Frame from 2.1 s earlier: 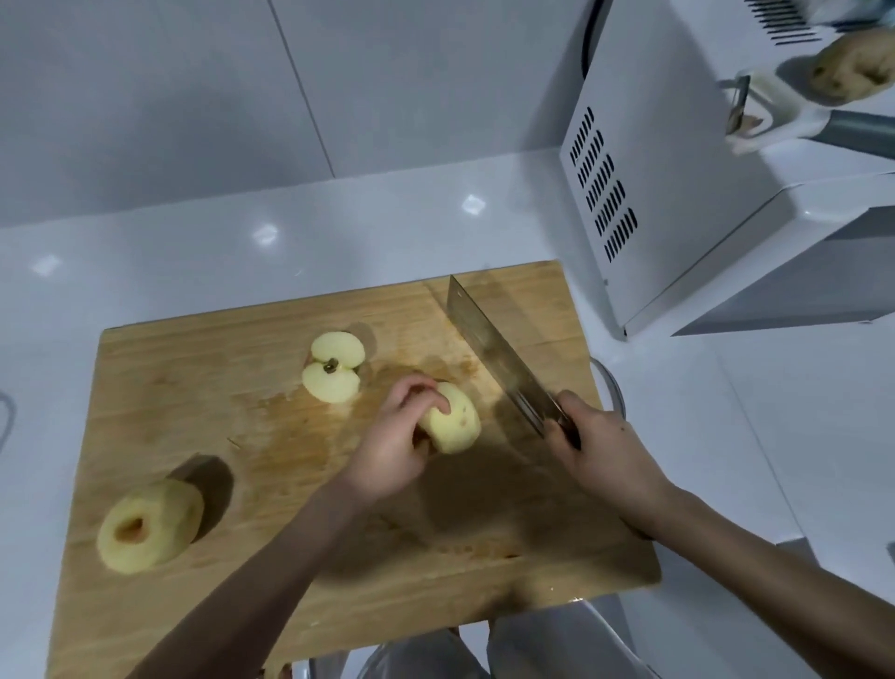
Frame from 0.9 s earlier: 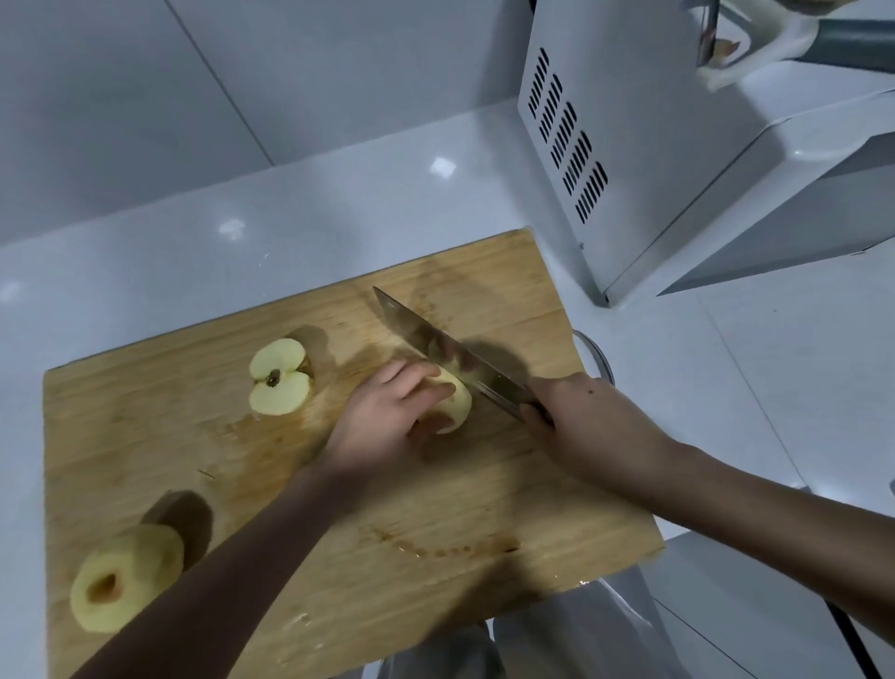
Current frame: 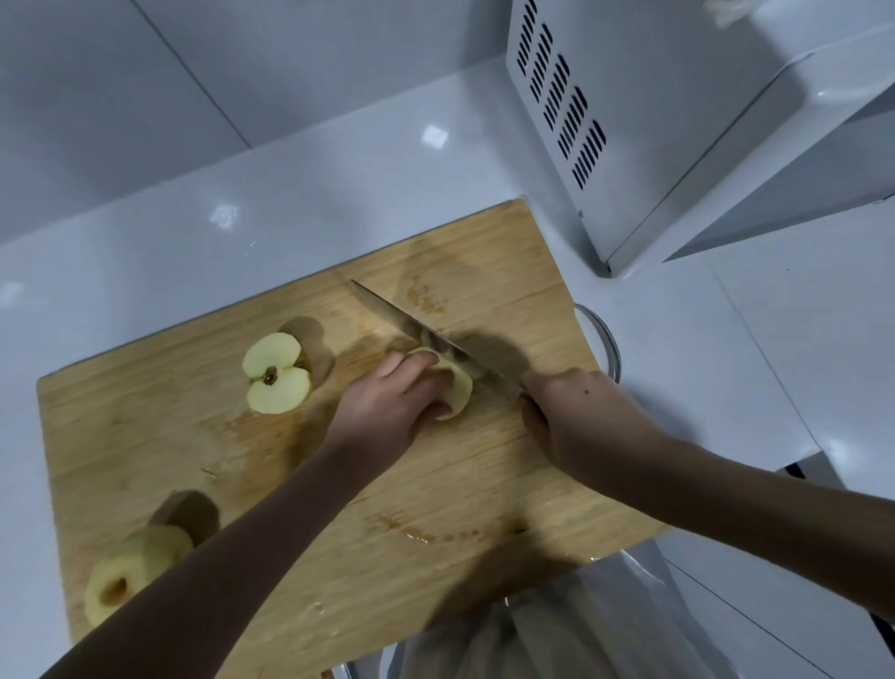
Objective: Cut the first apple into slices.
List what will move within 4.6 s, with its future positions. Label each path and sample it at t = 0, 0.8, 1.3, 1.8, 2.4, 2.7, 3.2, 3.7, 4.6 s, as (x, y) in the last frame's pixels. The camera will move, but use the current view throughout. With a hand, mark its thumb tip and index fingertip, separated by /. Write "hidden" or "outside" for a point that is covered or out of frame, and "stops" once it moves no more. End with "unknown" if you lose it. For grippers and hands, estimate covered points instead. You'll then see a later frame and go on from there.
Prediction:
cleaver with wooden handle: (445, 346) (434, 346) (433, 343) (424, 343) (426, 347) (433, 348) (436, 342) (418, 351) (415, 350)
right hand: (517, 393)/(518, 403) (510, 396)/(512, 410) (502, 397)/(506, 404) (486, 383)/(485, 385) (494, 389)/(489, 387) (505, 399)/(505, 403) (493, 385)/(493, 383) (493, 399)/(490, 397) (487, 395)/(480, 384)

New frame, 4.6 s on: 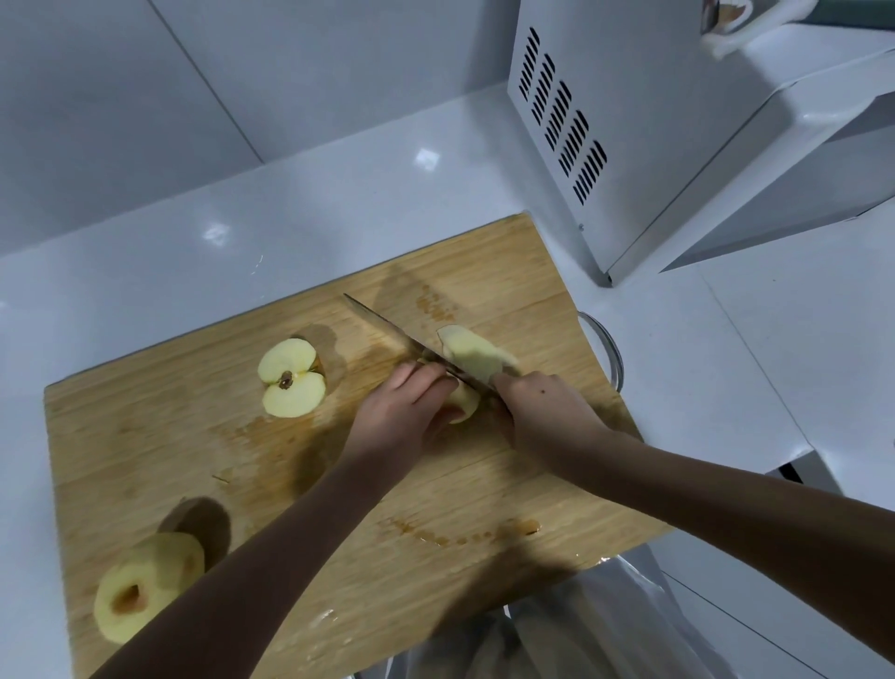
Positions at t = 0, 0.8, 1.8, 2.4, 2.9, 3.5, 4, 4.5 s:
right hand: (499, 396)/(491, 386) (515, 392)/(513, 395) (499, 401)/(491, 393) (495, 399)/(494, 398) (506, 399)/(505, 402) (500, 399)/(504, 406) (493, 389)/(495, 399) (495, 401)/(493, 405)

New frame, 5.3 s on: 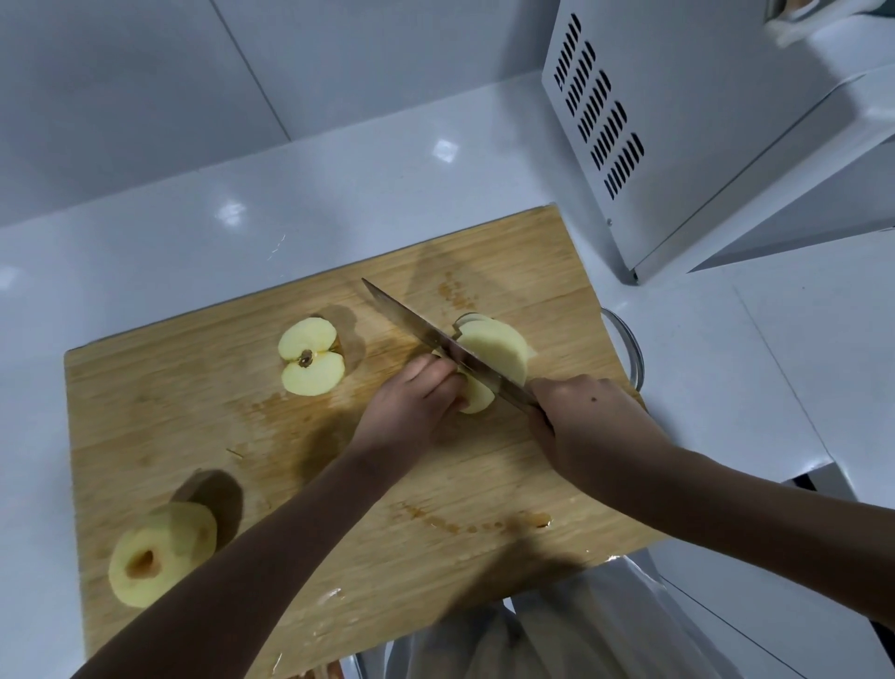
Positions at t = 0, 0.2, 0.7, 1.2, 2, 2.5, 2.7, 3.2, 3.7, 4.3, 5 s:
cleaver with wooden handle: (454, 351) (455, 351) (456, 336) (447, 346) (449, 347) (460, 341) (453, 347) (453, 340) (446, 345) (452, 336) (434, 346)
right hand: (525, 396)/(517, 399) (522, 395)/(521, 403) (509, 380)/(513, 396) (514, 397)/(513, 407) (517, 398)/(518, 407) (514, 393)/(530, 410) (514, 397)/(527, 412) (498, 389)/(511, 405) (505, 393)/(515, 407) (510, 391)/(527, 410) (499, 396)/(506, 408)

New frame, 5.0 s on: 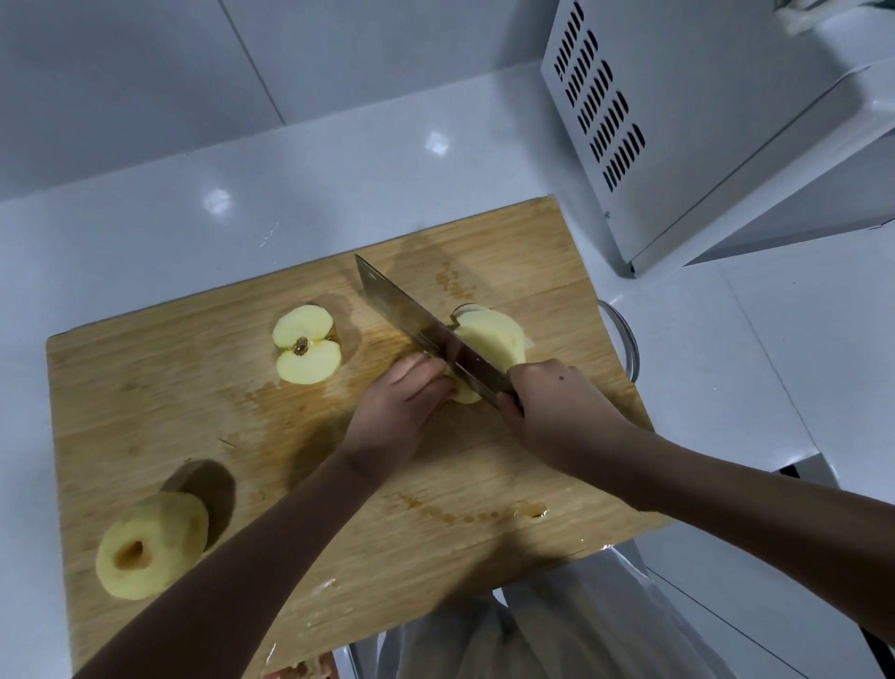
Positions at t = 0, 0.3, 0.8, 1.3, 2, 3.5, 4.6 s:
cleaver with wooden handle: (434, 335) (438, 329) (427, 334) (420, 336) (436, 341) (422, 353) (476, 386)
peeled apple half: (482, 349) (481, 349) (484, 348) (477, 350) (481, 352) (478, 354) (513, 365)
left hand: (449, 391)/(448, 384) (447, 391)/(447, 385) (448, 392)/(447, 383) (449, 380)/(437, 379) (443, 382)/(438, 379) (432, 382)/(432, 379) (513, 374)/(505, 336)
right hand: (499, 385)/(505, 398) (493, 381)/(503, 398) (487, 384)/(502, 398) (477, 386)/(491, 402) (498, 393)/(510, 409) (482, 402)/(495, 415) (576, 431)/(563, 393)

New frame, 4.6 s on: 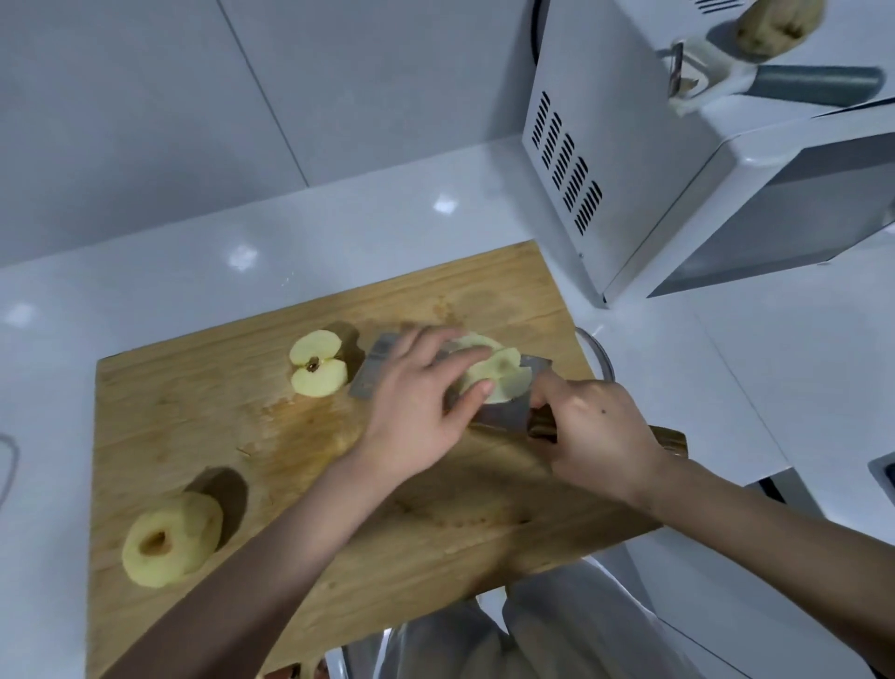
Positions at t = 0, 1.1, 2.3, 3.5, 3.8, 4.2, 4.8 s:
cleaver with wooden handle: (461, 392) (579, 371) (514, 368) (439, 331) (300, 444) (151, 602) outside
peeled apple half: (489, 370) (469, 384) (459, 387) stops
peeled apple half: (317, 364) (317, 364) (327, 369) (315, 410) (258, 522) (127, 666) outside
left hand: (489, 375)/(484, 347) (455, 316)/(465, 323) (345, 348)/(353, 356) (333, 394)/(333, 387) (262, 491)/(273, 490) (115, 653)/(158, 594) (104, 676)/(114, 659)
right hand: (548, 431)/(536, 397) (694, 426)/(706, 411) (617, 419)/(604, 407) (477, 372)/(490, 397) (352, 472)/(359, 500) (212, 635)/(217, 664) outside

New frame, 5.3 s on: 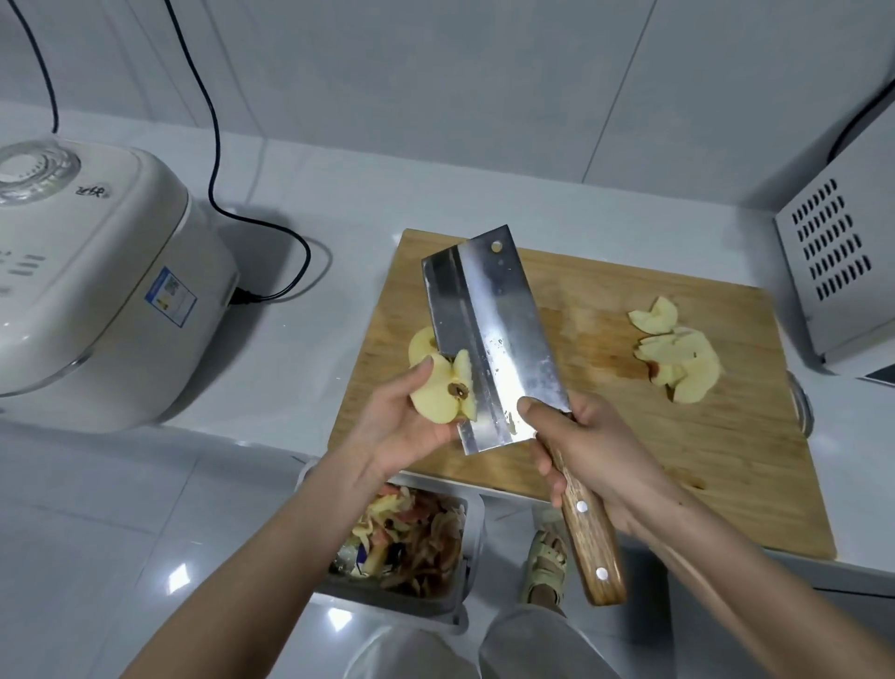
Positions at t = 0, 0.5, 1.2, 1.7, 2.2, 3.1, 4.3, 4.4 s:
cleaver with wooden handle: (499, 356) (519, 351) (514, 322) (452, 400) (457, 403) (445, 395) (462, 363) (470, 354)
peeled apple half: (443, 389) (469, 384) (453, 375) (458, 377) (465, 381) (473, 386) (423, 406) (416, 413)
left hand: (450, 376)/(471, 359) (491, 397)/(500, 359) (457, 384)/(460, 338) (470, 414)/(476, 359) (469, 410)/(488, 346) (476, 427)/(490, 365) (433, 422)/(443, 374) (418, 433)/(434, 380)
right hand: (513, 399)/(510, 410) (541, 380)/(539, 392) (553, 389)/(566, 429) (536, 457)/(531, 451) (540, 461)/(535, 454) (538, 476)/(539, 471) (505, 432)/(527, 463) (511, 427)/(529, 458)

